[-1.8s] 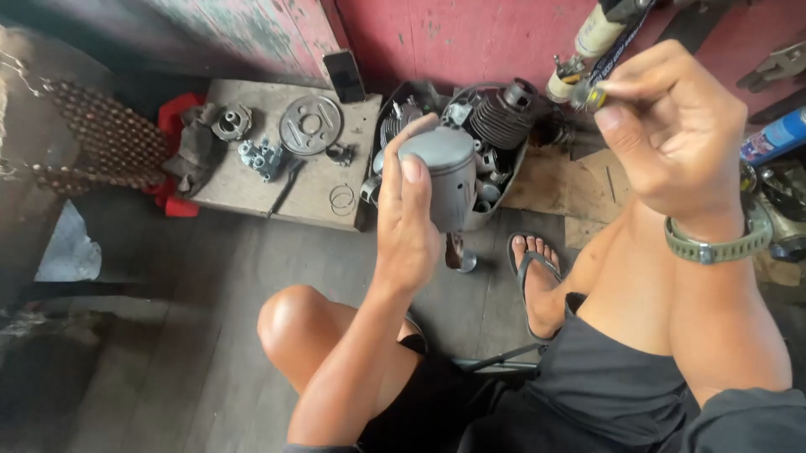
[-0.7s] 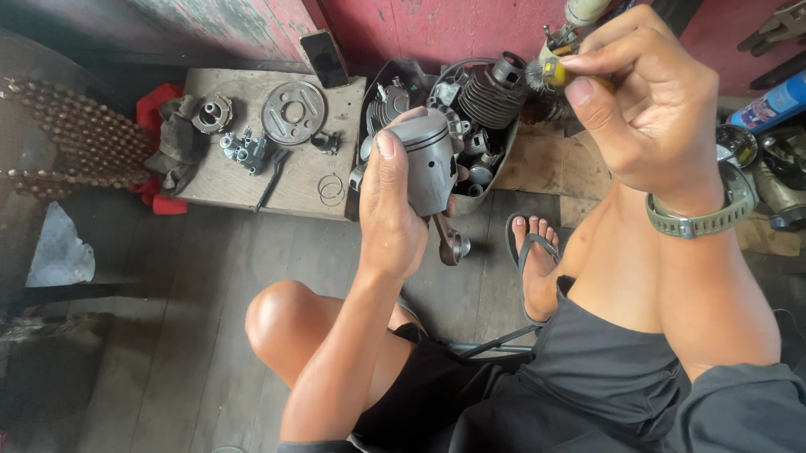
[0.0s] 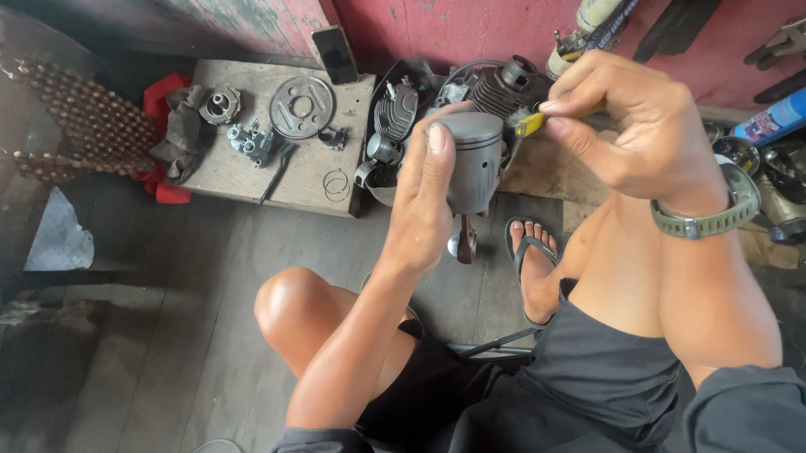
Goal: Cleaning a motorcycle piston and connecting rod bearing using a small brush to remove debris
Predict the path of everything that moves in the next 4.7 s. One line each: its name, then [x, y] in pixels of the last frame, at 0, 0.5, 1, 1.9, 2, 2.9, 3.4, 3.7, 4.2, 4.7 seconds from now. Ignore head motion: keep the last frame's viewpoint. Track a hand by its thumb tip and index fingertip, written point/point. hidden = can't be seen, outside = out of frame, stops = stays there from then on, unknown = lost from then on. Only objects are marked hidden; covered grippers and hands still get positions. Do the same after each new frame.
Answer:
small yellow-handled brush: [554, 116] [537, 134] [534, 141] [532, 142] [542, 126] [528, 144] [536, 131] [538, 135] [530, 139] [528, 146]
right hand: [549, 116]/[558, 118] [539, 139]/[545, 133] [536, 141]/[541, 138] [534, 146]/[539, 138] [538, 129]/[544, 127] [529, 149]/[533, 139] [535, 132]/[542, 127] [538, 139]/[542, 132] [531, 142]/[535, 139] [531, 148]/[532, 141]

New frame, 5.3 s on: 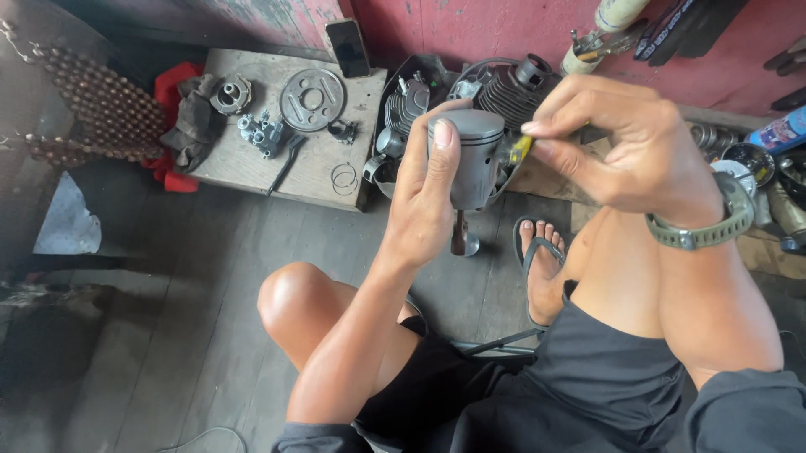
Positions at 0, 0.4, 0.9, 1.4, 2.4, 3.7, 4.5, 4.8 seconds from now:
small yellow-handled brush: [531, 141] [543, 127] [543, 135] [532, 153] [529, 149] [535, 136] [534, 147] [540, 143]
left hand: [442, 130]/[471, 107] [443, 133]/[470, 105] [445, 133]/[475, 107] [441, 135]/[475, 112] [435, 137]/[473, 114] [434, 135]/[471, 112] [442, 141]/[471, 111] [462, 147]/[472, 104]
right hand: [531, 144]/[535, 138] [540, 128]/[545, 123] [542, 136]/[546, 130] [535, 156]/[532, 147] [533, 150]/[531, 142] [541, 136]/[542, 133] [540, 151]/[536, 141] [544, 146]/[541, 138]

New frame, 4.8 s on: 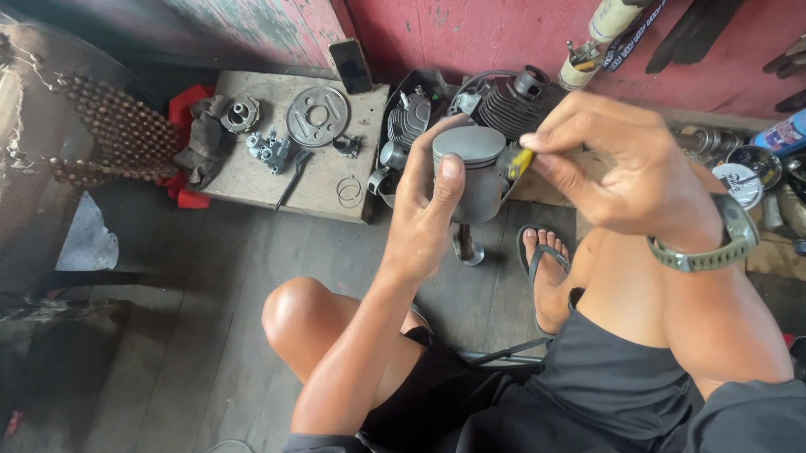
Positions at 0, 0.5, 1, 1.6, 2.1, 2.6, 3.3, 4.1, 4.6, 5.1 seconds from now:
left hand: [453, 161]/[464, 119] [445, 161]/[464, 116] [436, 154]/[474, 125] [441, 156]/[477, 119] [444, 151]/[473, 115] [444, 151]/[480, 119] [440, 149]/[479, 124] [440, 150]/[479, 122] [441, 152]/[478, 123] [437, 157]/[471, 123]
right hand: [534, 157]/[531, 150] [525, 164]/[520, 158] [527, 161]/[526, 151] [533, 159]/[528, 148] [530, 156]/[528, 149] [539, 138]/[537, 136] [528, 157]/[524, 148] stops

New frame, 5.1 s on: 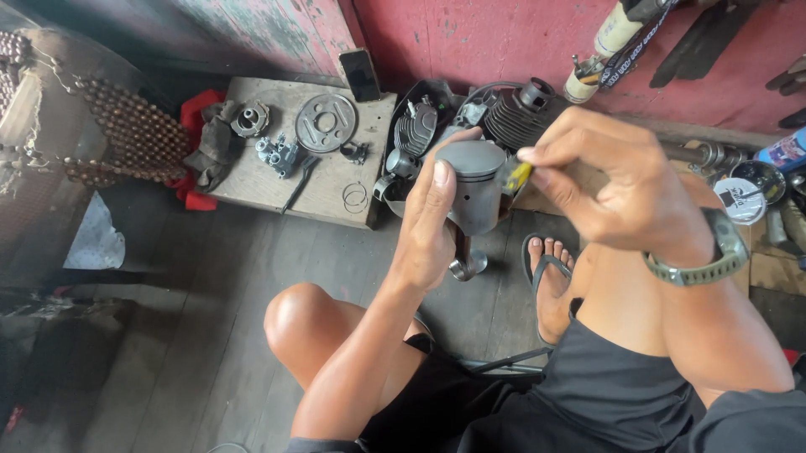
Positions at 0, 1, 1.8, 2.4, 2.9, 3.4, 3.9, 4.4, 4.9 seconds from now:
small yellow-handled brush: [529, 170] [536, 162] [527, 167] [544, 161] [537, 167] [546, 161] [547, 152] [543, 163] [532, 176]
left hand: [443, 165]/[477, 134] [431, 161]/[483, 138] [426, 153]/[484, 141] [424, 157]/[479, 138] [426, 156]/[480, 136] [430, 156]/[480, 136] [423, 163]/[475, 135] [429, 162]/[475, 137] [430, 166]/[473, 137]
right hand: [530, 172]/[531, 167] [538, 161]/[535, 154] [528, 173]/[542, 171] [531, 168]/[543, 173] [524, 176]/[538, 181] [532, 170]/[549, 175] [540, 155]/[559, 162] [533, 169]/[547, 174] [523, 189]/[530, 185]

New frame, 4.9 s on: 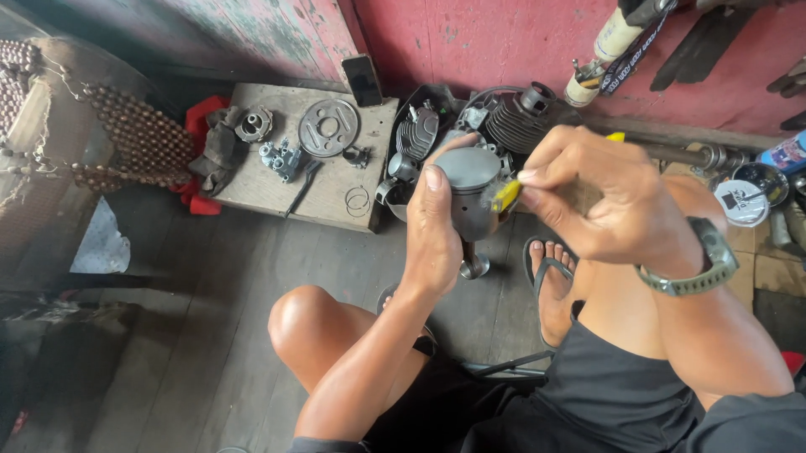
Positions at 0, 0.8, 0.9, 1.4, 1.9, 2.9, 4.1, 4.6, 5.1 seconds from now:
small yellow-handled brush: [534, 180] [531, 179] [544, 162] [538, 173] [530, 184] [547, 159] [540, 172] [547, 153] [541, 171]
right hand: [525, 193]/[532, 188] [521, 191]/[530, 190] [534, 167]/[547, 170] [531, 187]/[537, 184] [518, 198]/[525, 193] [539, 164]/[548, 166] [529, 184]/[539, 186] [535, 162]/[547, 161] [530, 181]/[537, 182]

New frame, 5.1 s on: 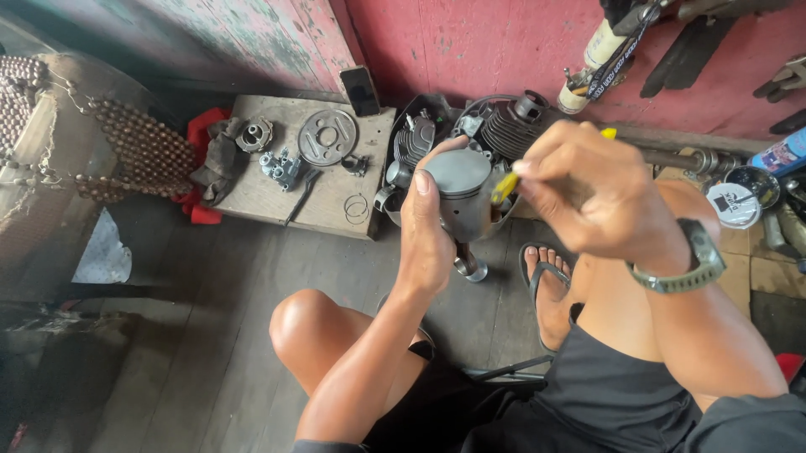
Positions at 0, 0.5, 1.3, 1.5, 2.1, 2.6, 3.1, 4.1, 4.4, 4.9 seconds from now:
small yellow-handled brush: [530, 174] [536, 171] [535, 176] [549, 151] [547, 167] [553, 154] [544, 169] [550, 160] [540, 169] [542, 170]
left hand: [422, 175]/[465, 145] [515, 226]/[468, 145] [507, 211]/[466, 145] [502, 210]/[460, 143] [508, 209]/[466, 140] [510, 210]/[468, 141] [511, 206]/[468, 138] [505, 209]/[462, 137] stops
right hand: [519, 183]/[527, 184] [522, 183]/[524, 181] [522, 182]/[520, 181] [532, 160]/[541, 158] [533, 171]/[536, 172] [540, 159]/[548, 160] [528, 177]/[534, 177] [535, 164]/[539, 162] [524, 175]/[530, 173] [531, 175]/[535, 170]

